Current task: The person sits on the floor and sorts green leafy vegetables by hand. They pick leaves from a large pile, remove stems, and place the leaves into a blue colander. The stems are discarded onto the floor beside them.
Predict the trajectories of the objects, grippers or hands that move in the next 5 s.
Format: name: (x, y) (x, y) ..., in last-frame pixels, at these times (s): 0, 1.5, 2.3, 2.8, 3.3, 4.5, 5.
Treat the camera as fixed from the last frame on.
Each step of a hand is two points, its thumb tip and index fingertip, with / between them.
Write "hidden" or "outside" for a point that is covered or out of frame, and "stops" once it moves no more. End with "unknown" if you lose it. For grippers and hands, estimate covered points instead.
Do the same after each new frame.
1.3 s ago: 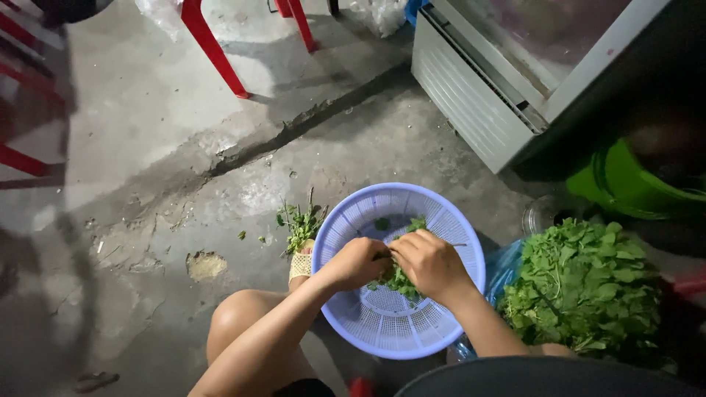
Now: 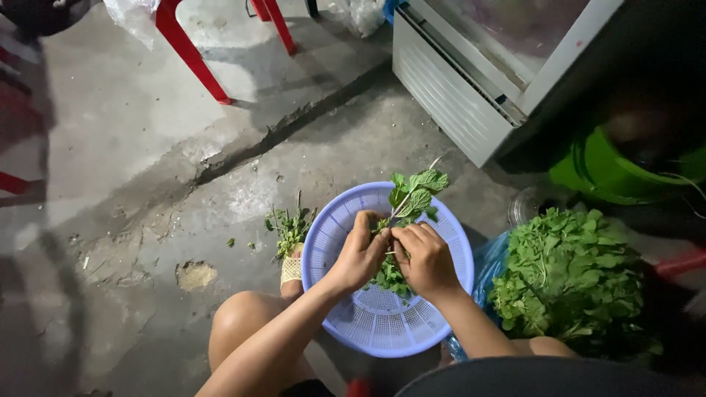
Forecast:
leafy green sprig with dark stem: (410, 205) (407, 207) (414, 221) (416, 220) (418, 219) (404, 232) (323, 217)
left hand: (386, 231)/(384, 220) (383, 237)/(382, 241) (379, 247)/(376, 249) (382, 247)/(383, 247) (389, 248)/(389, 250) (368, 254)/(370, 250) (334, 216)/(332, 218)
right hand: (397, 240)/(391, 232) (393, 237)/(393, 231) (426, 220)/(419, 189) (392, 238)/(389, 233) (428, 223)/(424, 229) (419, 225)/(403, 243) (477, 278)/(475, 314)

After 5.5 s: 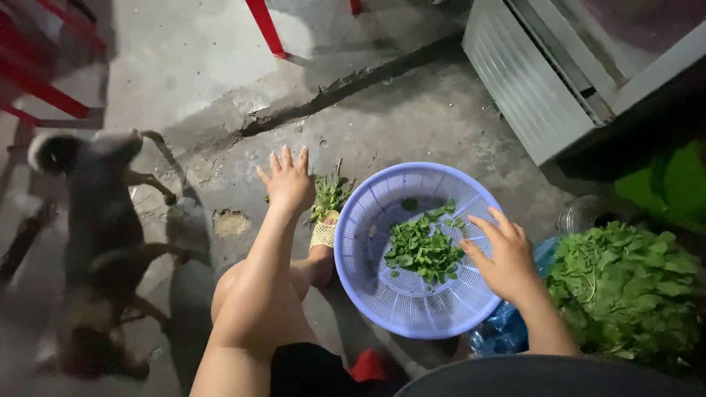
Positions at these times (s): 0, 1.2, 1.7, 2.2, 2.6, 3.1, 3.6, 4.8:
long leafy green sprig: hidden hidden (654, 336) (533, 195) (458, 163) (455, 207) (461, 210) (443, 211)
left hand: (312, 174)/(304, 148) (383, 208)/(383, 190) (388, 211)/(391, 192) (477, 240)/(496, 222) (425, 206)/(435, 209) (419, 229)/(410, 236) (426, 217)/(414, 236) (414, 220)/(412, 228)
right hand: (465, 241)/(470, 217) (598, 344)/(606, 349) (650, 355)/(639, 351) (497, 257)/(509, 266) (427, 245)/(436, 197) (498, 202)/(496, 195) (502, 207)/(492, 201) (493, 212)/(489, 208)

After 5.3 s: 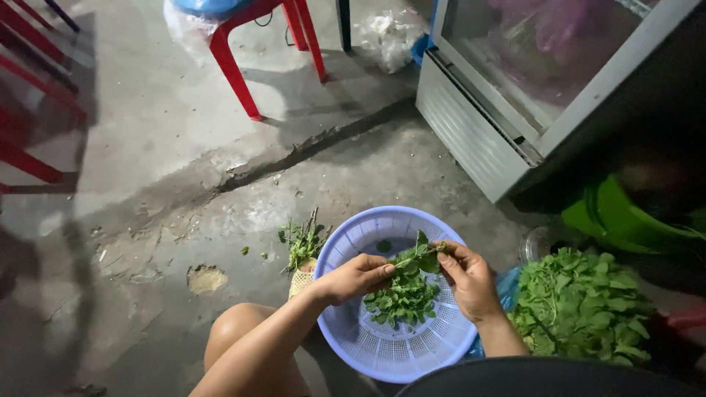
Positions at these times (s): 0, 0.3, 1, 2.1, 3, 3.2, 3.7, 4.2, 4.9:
long leafy green sprig: (416, 257) (417, 253) (414, 253) (405, 255) (343, 249) (302, 229) hidden hidden hidden
left hand: (394, 267)/(389, 284) (395, 261)/(388, 280) (394, 264)/(377, 279) (397, 267)/(387, 284) (339, 241)/(344, 249) (298, 229)/(294, 226) (336, 240)/(331, 225) (354, 252)/(350, 235) (390, 253)/(394, 240)
right hand: (441, 253)/(433, 243) (447, 245)/(437, 246) (438, 254)/(433, 225) (410, 271)/(414, 239) (430, 268)/(430, 271) (426, 271)/(428, 254) (587, 311)/(592, 302) (572, 360)/(577, 364) (600, 335)/(606, 338)

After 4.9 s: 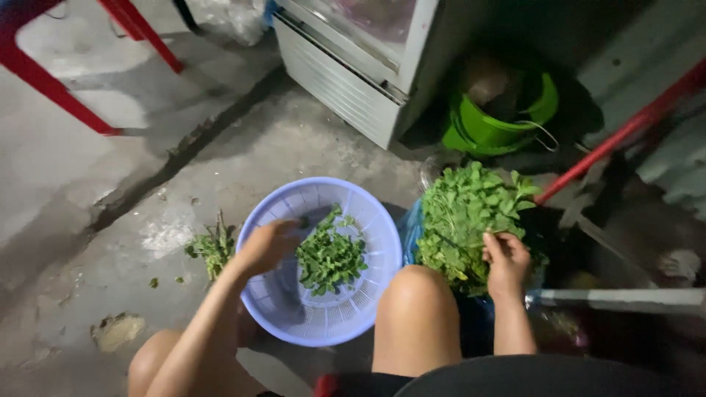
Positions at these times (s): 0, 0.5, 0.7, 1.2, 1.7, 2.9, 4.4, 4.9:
slender leafy green sprig: (504, 207) (313, 184) (309, 197) (319, 208) (310, 217) (320, 221) hidden hidden
left hand: (296, 234)/(297, 220) (314, 215)/(319, 229) (304, 226)/(302, 241) (307, 226)/(311, 241) (301, 229)/(306, 237) (310, 231)/(315, 235) (266, 233)/(256, 225) (273, 239)/(263, 230)
right hand: (487, 235)/(492, 235) (318, 235)/(321, 213) (335, 192)/(322, 187) (340, 192)/(337, 191) (326, 208)/(317, 206) (328, 224)/(322, 220) (512, 262)/(511, 262) (474, 261)/(485, 262)

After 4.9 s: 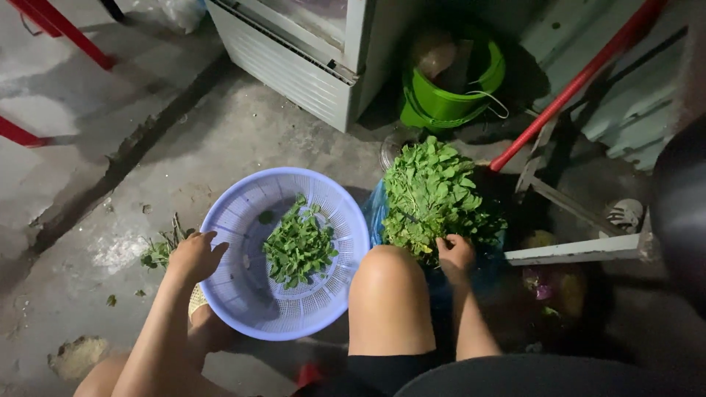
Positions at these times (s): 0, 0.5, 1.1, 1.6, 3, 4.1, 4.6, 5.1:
short leafy green sprig: (446, 225) (434, 198) (256, 208) (254, 224) (258, 216) (259, 219) (253, 222) (217, 214)
left hand: (226, 244)/(215, 235) (272, 226)/(273, 220) (267, 225)/(278, 236) (265, 236)/(263, 265) (252, 230)/(261, 239) (254, 228)/(262, 232) (252, 234)/(257, 239) (211, 230)/(225, 228)
right hand: (437, 238)/(448, 238) (424, 218)/(426, 220) (272, 209)/(265, 208) (266, 218)/(266, 213) (272, 210)/(269, 208) (272, 218)/(266, 219) (262, 215)/(257, 215) (300, 198)/(288, 187)

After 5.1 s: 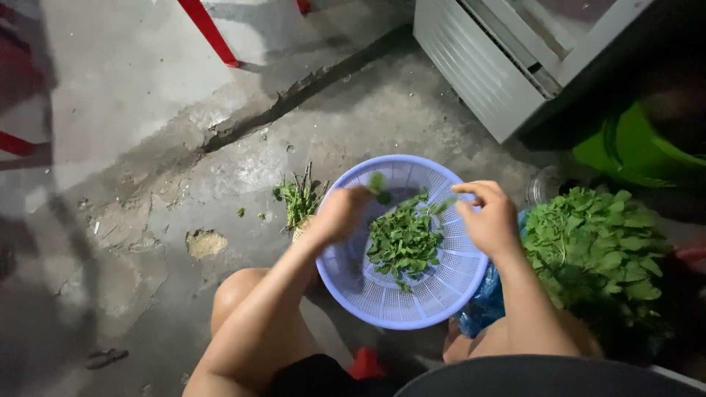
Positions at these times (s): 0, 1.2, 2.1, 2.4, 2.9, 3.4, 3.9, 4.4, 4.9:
branching leafy green sprig: hidden hidden hidden hidden (616, 271) (636, 278) (693, 280) (511, 246) (449, 178)
left hand: (365, 199)/(374, 202) (359, 204)/(348, 189) (372, 212)/(365, 196) (372, 212)/(365, 195) (374, 217)/(370, 201) (375, 219)/(373, 203) (403, 226)/(406, 208) (491, 275)/(507, 262) (418, 217)/(416, 232)
right hand: (462, 206)/(456, 190) (576, 313)/(567, 327) (574, 294)/(604, 285) (563, 292)/(583, 286) (567, 272)/(577, 273) (599, 281)/(608, 283) (618, 276)/(625, 283) (483, 269)/(484, 254) (477, 196)/(477, 190)

